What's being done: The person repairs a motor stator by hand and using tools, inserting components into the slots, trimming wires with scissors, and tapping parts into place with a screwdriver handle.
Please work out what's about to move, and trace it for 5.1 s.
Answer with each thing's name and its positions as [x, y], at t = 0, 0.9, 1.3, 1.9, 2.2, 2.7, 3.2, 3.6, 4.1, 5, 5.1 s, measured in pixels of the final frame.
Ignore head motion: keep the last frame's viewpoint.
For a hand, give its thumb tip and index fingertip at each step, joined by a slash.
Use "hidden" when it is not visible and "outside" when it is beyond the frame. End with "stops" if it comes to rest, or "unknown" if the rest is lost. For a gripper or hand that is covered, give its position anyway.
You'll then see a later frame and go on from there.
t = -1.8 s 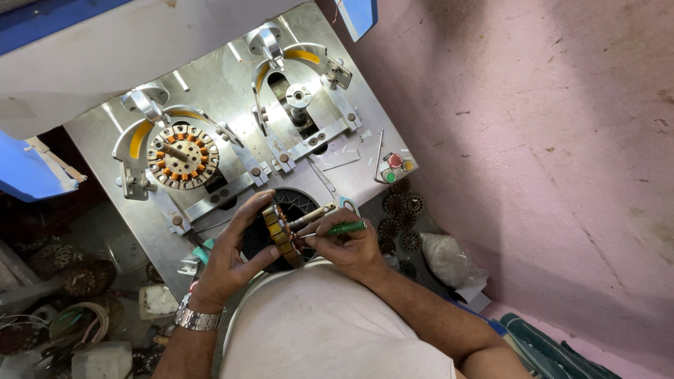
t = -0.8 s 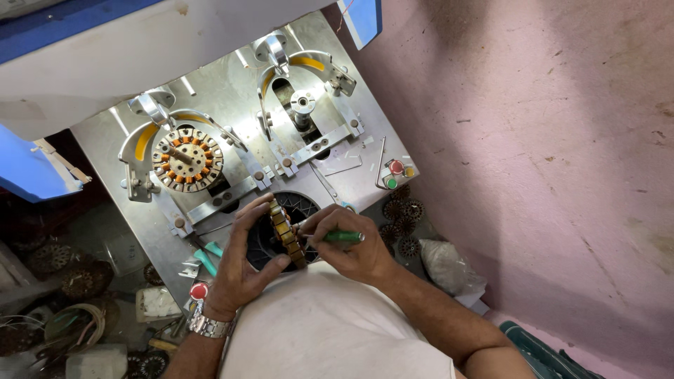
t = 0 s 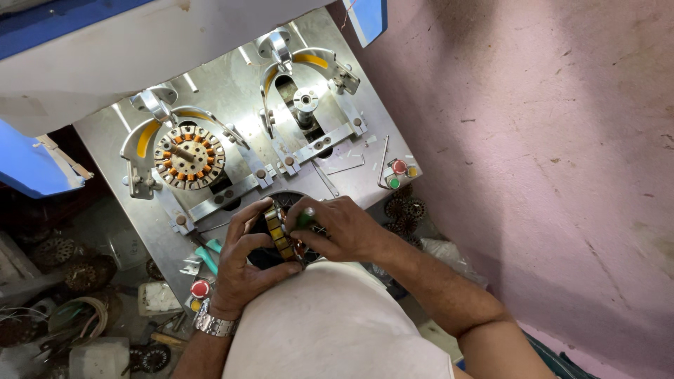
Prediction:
green-handled screwdriver: [303, 220] [306, 204] [304, 211] [328, 244] [354, 195] [360, 185] [356, 174] stops
blue-handled scissors: [329, 184] [329, 184] [329, 184] [329, 184] [329, 184] [329, 184] [329, 184] [329, 184] [279, 229] outside outside
small white insulation paper piece: hidden hidden hidden hidden hidden hidden hidden hidden [256, 268] [294, 217] [321, 196]
left hand: [299, 269]/[276, 240] [300, 271]/[277, 244] [302, 270]/[279, 243] [302, 269]/[278, 245] [303, 265]/[269, 231] [308, 272]/[273, 210] [209, 254]/[206, 246] [259, 271]/[243, 243] [254, 283]/[252, 278] [288, 228]/[285, 207] [315, 214]/[315, 196]
right hand: [296, 234]/[295, 217] [295, 227]/[297, 201] [297, 231]/[301, 210] [306, 245]/[311, 238] [336, 207]/[342, 190] [365, 198]/[365, 182] [348, 212]/[349, 204] [353, 214]/[347, 206] [348, 228]/[351, 211] [353, 317]/[362, 234] [351, 318]/[359, 231]

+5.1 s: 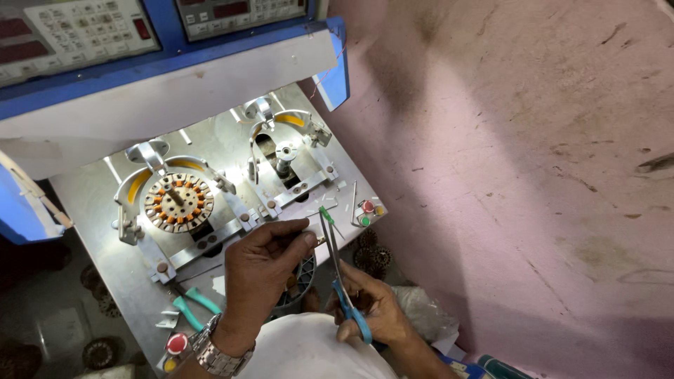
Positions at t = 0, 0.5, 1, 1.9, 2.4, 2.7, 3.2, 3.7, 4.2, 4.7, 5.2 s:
blue-handled scissors: [340, 283] [356, 272] [355, 269] [313, 237] stops
small white insulation paper piece: [313, 225] [342, 212] [341, 211] [279, 257] [294, 299] [297, 302] [296, 305] [297, 304] [293, 300] [294, 303] [296, 305]
left hand: [309, 240]/[307, 226] [340, 221]/[338, 211] [341, 220]/[337, 208] [270, 267]/[269, 251] [285, 307]/[283, 296] [291, 317]/[291, 304] [288, 320]/[287, 304] [292, 317]/[290, 302] [293, 315]/[292, 306] [291, 314]/[289, 305] [290, 317]/[290, 300]
right hand: [343, 337]/[341, 260] [351, 321]/[351, 249] [347, 315]/[349, 247] [319, 264]/[315, 228] [304, 312]/[300, 295] [306, 308]/[305, 297] [304, 313]/[299, 299] [306, 312]/[303, 300] [302, 306]/[295, 290] [305, 305]/[302, 299] [304, 311]/[301, 299]

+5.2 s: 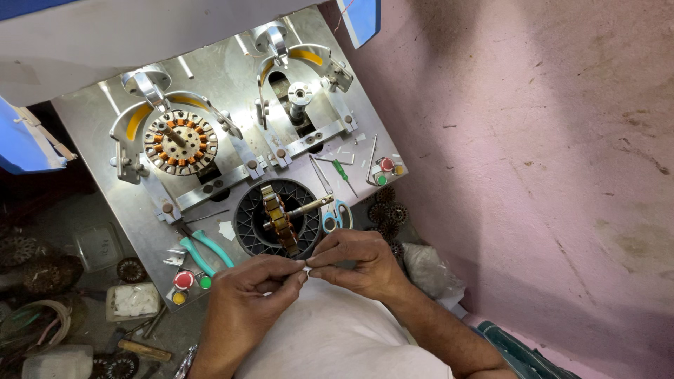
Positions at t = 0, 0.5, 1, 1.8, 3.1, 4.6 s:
small white insulation paper piece: [306, 267] [309, 255] [292, 218] stops
left hand: [299, 279]/[300, 261] [298, 269]/[299, 254] [276, 233]/[272, 192] [280, 233]/[276, 194] [281, 237]/[276, 198] [278, 238]/[274, 200]
right hand: [314, 275]/[311, 262] [317, 270]/[312, 251] [304, 230]/[297, 218] [302, 228]/[297, 218] [297, 229]/[293, 219] [297, 235]/[290, 219]

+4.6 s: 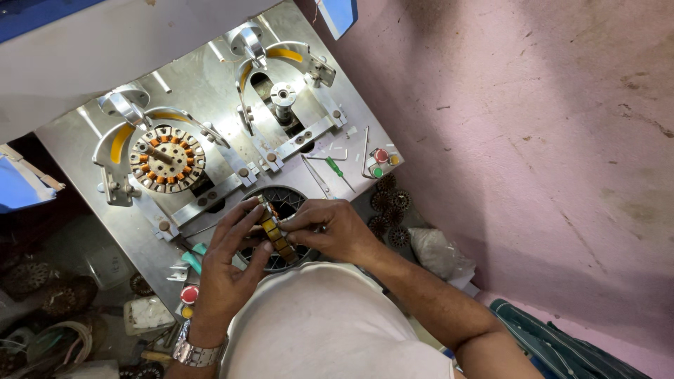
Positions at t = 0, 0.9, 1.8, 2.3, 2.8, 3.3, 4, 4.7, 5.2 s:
green-handled screwdriver: [339, 173] [339, 173] [339, 173] [339, 173] [339, 173] [339, 173] [334, 175] [365, 178] [327, 241]
left hand: [270, 244]/[261, 206] [267, 248]/[265, 235] [264, 237]/[262, 228] [257, 234]/[263, 222] [268, 234]/[266, 225] [254, 241]/[246, 225] [292, 272]/[254, 201] [276, 266]/[260, 201] [277, 253]/[263, 199]
right hand: [290, 239]/[281, 224] [291, 237]/[287, 230] [290, 229]/[286, 210] [289, 218]/[288, 209] [291, 225]/[291, 215] [318, 191]/[321, 189] [350, 186]/[346, 166] [356, 187]/[355, 183] [309, 248]/[308, 234]

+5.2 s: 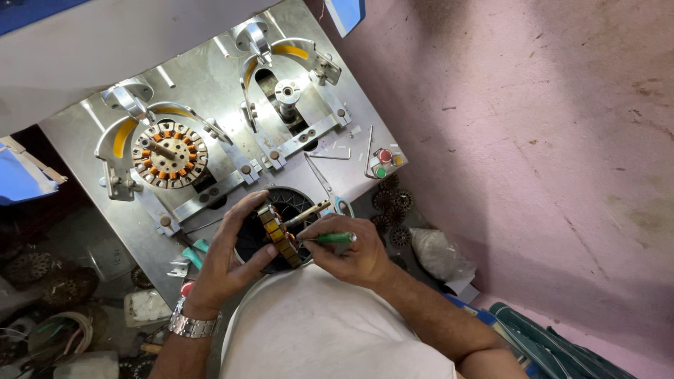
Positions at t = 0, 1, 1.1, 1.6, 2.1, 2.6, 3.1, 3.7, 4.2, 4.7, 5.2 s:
copper-wound motor stator with shaft: [278, 234] [278, 233] [278, 232] [276, 233] [267, 228] [268, 228] [266, 228] [271, 227] [272, 230] [302, 219] [315, 207]
green-handled screwdriver: [325, 239] [314, 222] [313, 220] [320, 217] [286, 217] [299, 215] [292, 194] [301, 213] [341, 178] [338, 167] [338, 167]
left hand: [275, 250]/[262, 196] [277, 251]/[274, 210] [277, 251]/[274, 210] [278, 253]/[270, 204] [287, 260]/[260, 234] [287, 261]/[262, 239] [285, 260]/[260, 238] [286, 261]/[261, 238] [286, 263]/[249, 210] [195, 253]/[191, 244] [254, 268]/[236, 244]
right hand: [307, 246]/[306, 232] [299, 239]/[299, 227] [300, 237]/[300, 226] [305, 225]/[303, 214] [280, 230]/[276, 210] [288, 228]/[287, 212] [283, 213]/[276, 185] [288, 229]/[291, 208] [343, 191]/[345, 174] [335, 199]/[337, 191] [336, 218]/[338, 201]

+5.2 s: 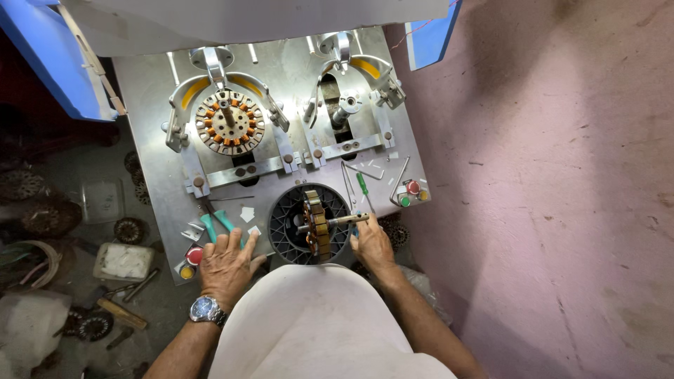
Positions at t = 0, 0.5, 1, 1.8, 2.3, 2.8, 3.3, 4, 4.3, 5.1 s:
blue-handled scissors: [354, 208] [348, 206] [380, 218] [422, 266] [420, 260] [412, 256] [405, 256] [361, 220] [356, 210] [378, 216]
small white insulation paper piece: [254, 232] [260, 251] [271, 218] [397, 192] [402, 189] [401, 188] [400, 189] [331, 219] [316, 242] [344, 276]
left hand: [263, 259]/[254, 230] [255, 265]/[260, 253] [266, 225]/[267, 210] [394, 198]/[394, 186] [400, 197]/[396, 185] [399, 196]/[396, 184] [399, 196]/[395, 184] [325, 227]/[323, 209] [307, 250]/[308, 237] [335, 284]/[339, 273]
right hand: [351, 236]/[358, 221] [354, 227]/[359, 214] [383, 241]/[388, 216] [382, 306]/[385, 240] [372, 300]/[386, 237] [370, 296]/[386, 234] [367, 296]/[386, 236] [342, 245]/[358, 212] [352, 221]/[356, 200] [351, 282]/[354, 275]

